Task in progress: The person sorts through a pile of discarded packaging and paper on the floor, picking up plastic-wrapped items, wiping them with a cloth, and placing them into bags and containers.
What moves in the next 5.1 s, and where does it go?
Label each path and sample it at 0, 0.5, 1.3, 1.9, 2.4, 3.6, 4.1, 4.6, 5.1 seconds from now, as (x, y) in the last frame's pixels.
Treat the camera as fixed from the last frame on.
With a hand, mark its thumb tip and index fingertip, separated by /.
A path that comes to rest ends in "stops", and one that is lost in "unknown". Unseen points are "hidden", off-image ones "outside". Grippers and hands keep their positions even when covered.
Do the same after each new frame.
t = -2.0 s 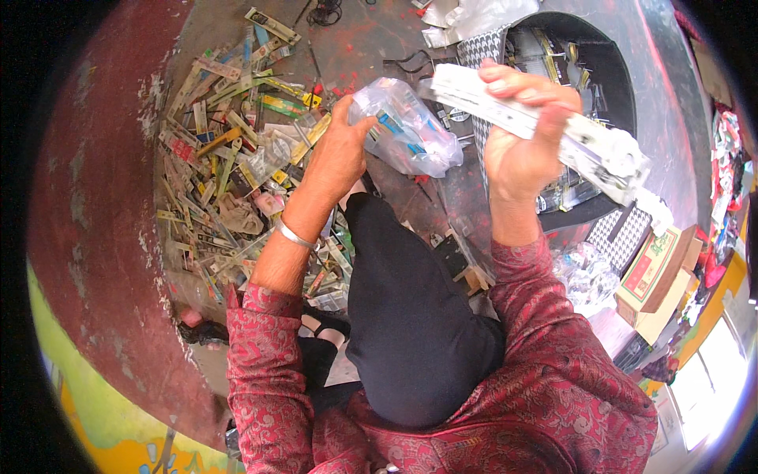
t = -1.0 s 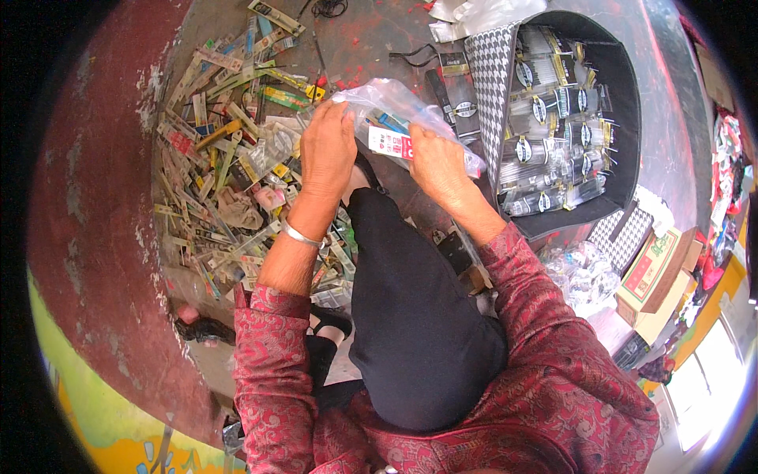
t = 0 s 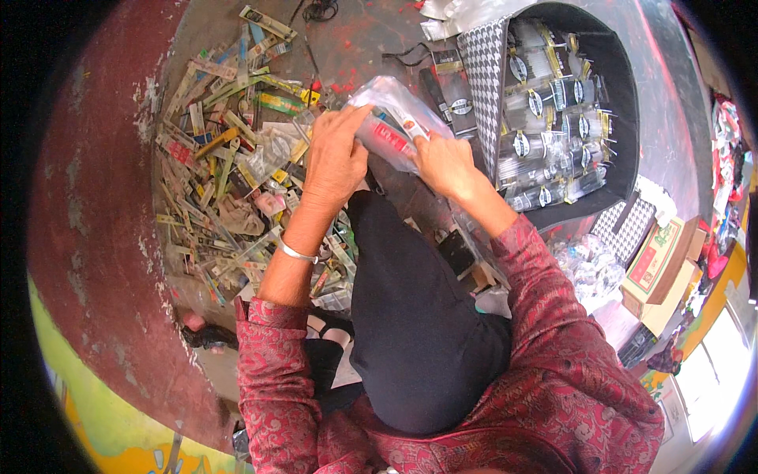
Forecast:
bundle of long white packets with red label: (397, 136) (400, 140) (412, 138) (423, 150) (389, 163) hidden hidden hidden hidden
translucent plastic bag of packets: (397, 118) (394, 119) (400, 121) (422, 118) (412, 122) hidden (402, 85) stops
left hand: (355, 142)/(369, 108) (328, 146)/(348, 112) (332, 153)/(346, 124) (390, 156)/(403, 123) (229, 355)/(221, 332) (323, 345)/(318, 339) (364, 350)/(363, 343) (371, 352)/(367, 351) (294, 386)/(292, 380)
right hand: (408, 159)/(423, 146) (429, 174)/(438, 159) (456, 186)/(449, 182) (442, 194)/(439, 191) (407, 178)/(393, 159) (326, 321)/(324, 317) (385, 293)/(371, 295) (377, 289)/(378, 285) (393, 318)/(394, 308)

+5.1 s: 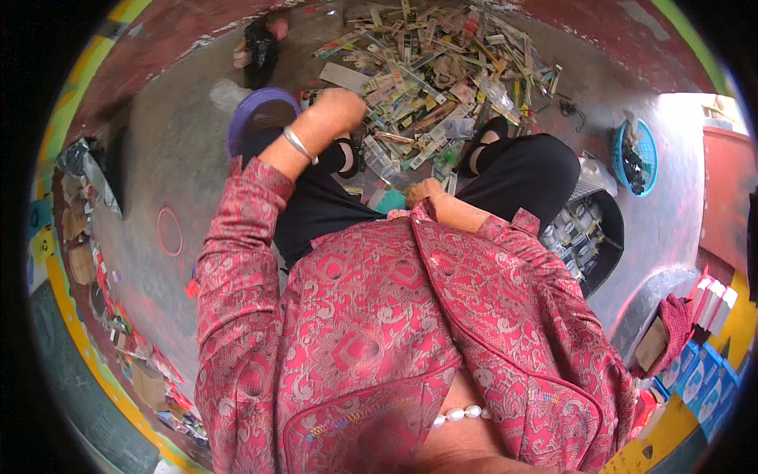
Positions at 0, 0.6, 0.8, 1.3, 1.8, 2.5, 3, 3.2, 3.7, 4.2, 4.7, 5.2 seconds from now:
left hand: (346, 121)/(347, 119) (378, 58)/(378, 57) (375, 74)/(363, 72) (354, 83)/(346, 75) (356, 81)/(349, 74) (366, 88)/(360, 78) (368, 93)/(366, 82) (368, 94)/(366, 85) (369, 95)/(365, 85) (370, 95)/(368, 85) (381, 85)/(375, 78) (358, 99)/(360, 85)
right hand: (409, 205)/(412, 204) (417, 209)/(420, 210) (416, 199)/(417, 196) (401, 179)/(401, 177) (422, 124)/(418, 119) (449, 135)/(451, 138) (431, 147)/(431, 146) (438, 110)/(434, 113) (471, 117)/(469, 118) (463, 97)/(457, 98) (507, 58)/(512, 65) (496, 96)/(502, 97)

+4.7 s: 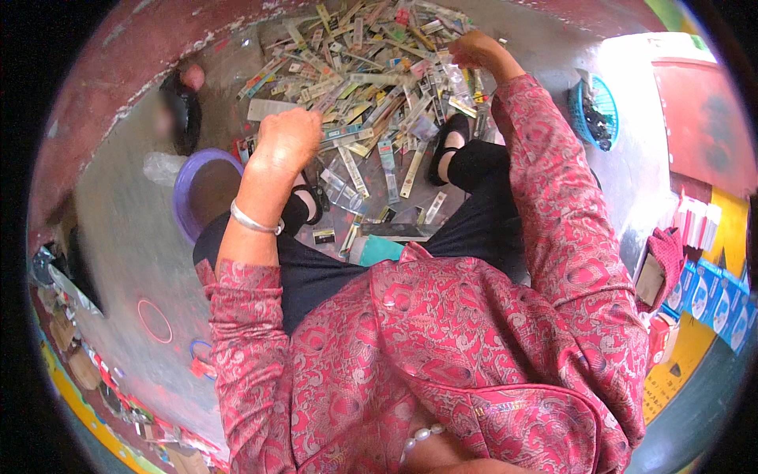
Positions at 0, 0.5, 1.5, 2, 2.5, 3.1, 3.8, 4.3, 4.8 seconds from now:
left hand: (317, 134)/(307, 126) (299, 166)/(295, 146) (346, 160)/(346, 136) (316, 127)/(319, 123) (312, 119)/(303, 118) (338, 133)/(319, 131) (312, 59)/(312, 47) (306, 111)/(295, 108) (321, 142)/(314, 129)
right hand: (444, 51)/(451, 56) (452, 110)/(456, 107) (435, 109)/(437, 97) (452, 115)/(455, 104) (417, 128)/(417, 114) (391, 131)/(392, 128) (389, 155)/(391, 146) (392, 90)/(404, 94) (357, 109)/(359, 106)

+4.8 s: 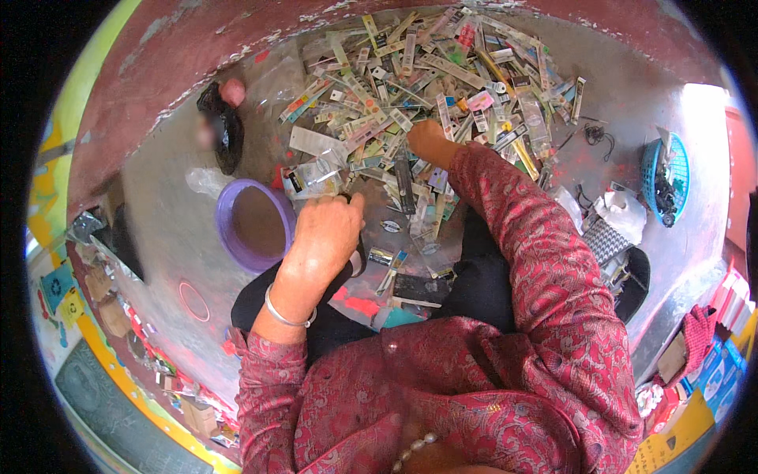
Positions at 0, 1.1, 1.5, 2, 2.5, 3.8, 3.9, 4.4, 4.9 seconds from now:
grey-beige wiping cloth: hidden hidden hidden hidden hidden (482, 128) (484, 130) (510, 156) (477, 159)
bunch of long narrow plastic-wrapped packets: hidden (447, 106) (445, 113) (374, 178) (327, 163) (351, 168) (354, 169) (351, 172) (352, 166)
left hand: (356, 223)/(350, 208) (362, 215)/(367, 188) (360, 206)/(366, 176) (367, 142)/(383, 143) (311, 122)/(331, 136) (359, 148)/(365, 136) (363, 150)/(368, 137) (356, 147)/(364, 138) (358, 143)/(365, 138)
right hand: (416, 144)/(418, 140) (446, 125)/(457, 125) (434, 138)/(441, 138) (376, 184)/(376, 214) (436, 80)/(436, 71) (447, 124)/(449, 123) (452, 132)/(452, 130) (498, 127)/(501, 131) (460, 131)/(465, 132)

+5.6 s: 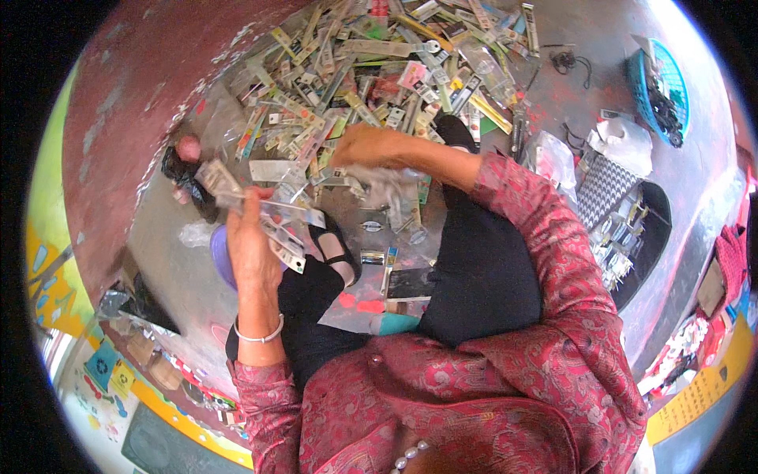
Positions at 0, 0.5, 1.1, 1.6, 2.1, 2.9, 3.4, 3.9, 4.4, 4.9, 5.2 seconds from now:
grey-beige wiping cloth: (381, 190) (414, 120) (366, 196) (437, 101) (428, 120) (458, 115) (405, 234) (363, 303) (400, 286) (400, 294) (182, 378)
bunch of long narrow plastic-wrapped packets: (251, 216) (242, 220) (254, 220) (250, 230) (257, 225) (258, 232) (229, 218) (202, 258) (221, 227) (219, 243) (248, 333)
left hand: (248, 189)/(264, 193) (248, 194)/(257, 184) (257, 193)/(269, 200) (257, 197)/(268, 187) (264, 197)/(274, 192) (257, 204)/(268, 180) (212, 197)/(214, 159) (186, 281)/(191, 216) (193, 217)/(205, 180) (206, 266)/(213, 206) (284, 291)/(294, 250)
right hand: (334, 167)/(348, 165) (390, 102)/(400, 103) (311, 201)/(321, 193) (411, 84)/(412, 81) (399, 135)/(400, 131) (429, 83)/(431, 80) (319, 200)/(319, 186) (276, 291)/(298, 256) (277, 255)/(306, 222) (303, 276)/(336, 253) (174, 360)/(125, 369)

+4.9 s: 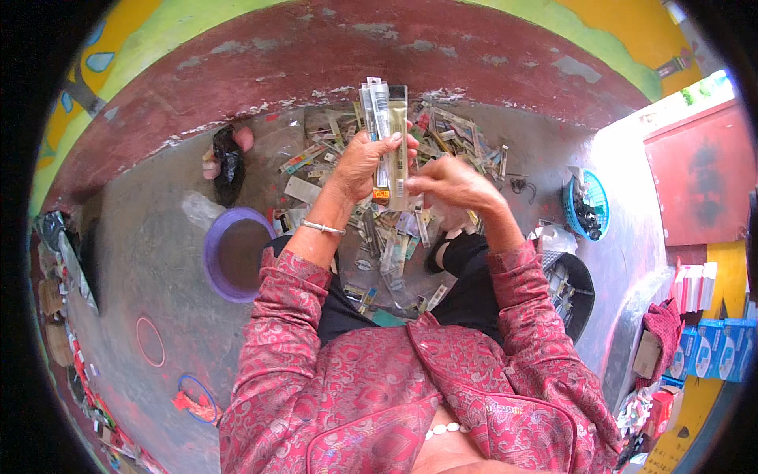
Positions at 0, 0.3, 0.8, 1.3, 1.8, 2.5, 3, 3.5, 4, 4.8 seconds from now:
grey-beige wiping cloth: (450, 213) (429, 127) (506, 126) (473, 126) (428, 184) (454, 182) (449, 153) (408, 175) (425, 208) (434, 214)
bunch of long narrow plastic-wrapped packets: (384, 145) (405, 167) (414, 182) (403, 174) (416, 148) (423, 158) (427, 112) (377, 125) (377, 134) (378, 137)
left hand: (400, 136)/(409, 126) (428, 164)/(431, 158) (428, 189)/(441, 172) (420, 176)/(432, 157) (417, 175)/(400, 125) (422, 166)/(437, 182) (424, 161)/(426, 134) (367, 104)/(391, 107) (390, 122)/(396, 134) (384, 119)/(401, 110)
right hand: (410, 184)/(419, 191) (421, 125)/(424, 101) (528, 96)/(525, 97) (496, 107)/(496, 106) (406, 146)/(420, 137) (436, 127)/(429, 121) (472, 110)/(457, 107) (419, 131)/(409, 128) (393, 181)/(391, 167) (406, 172)/(405, 178)

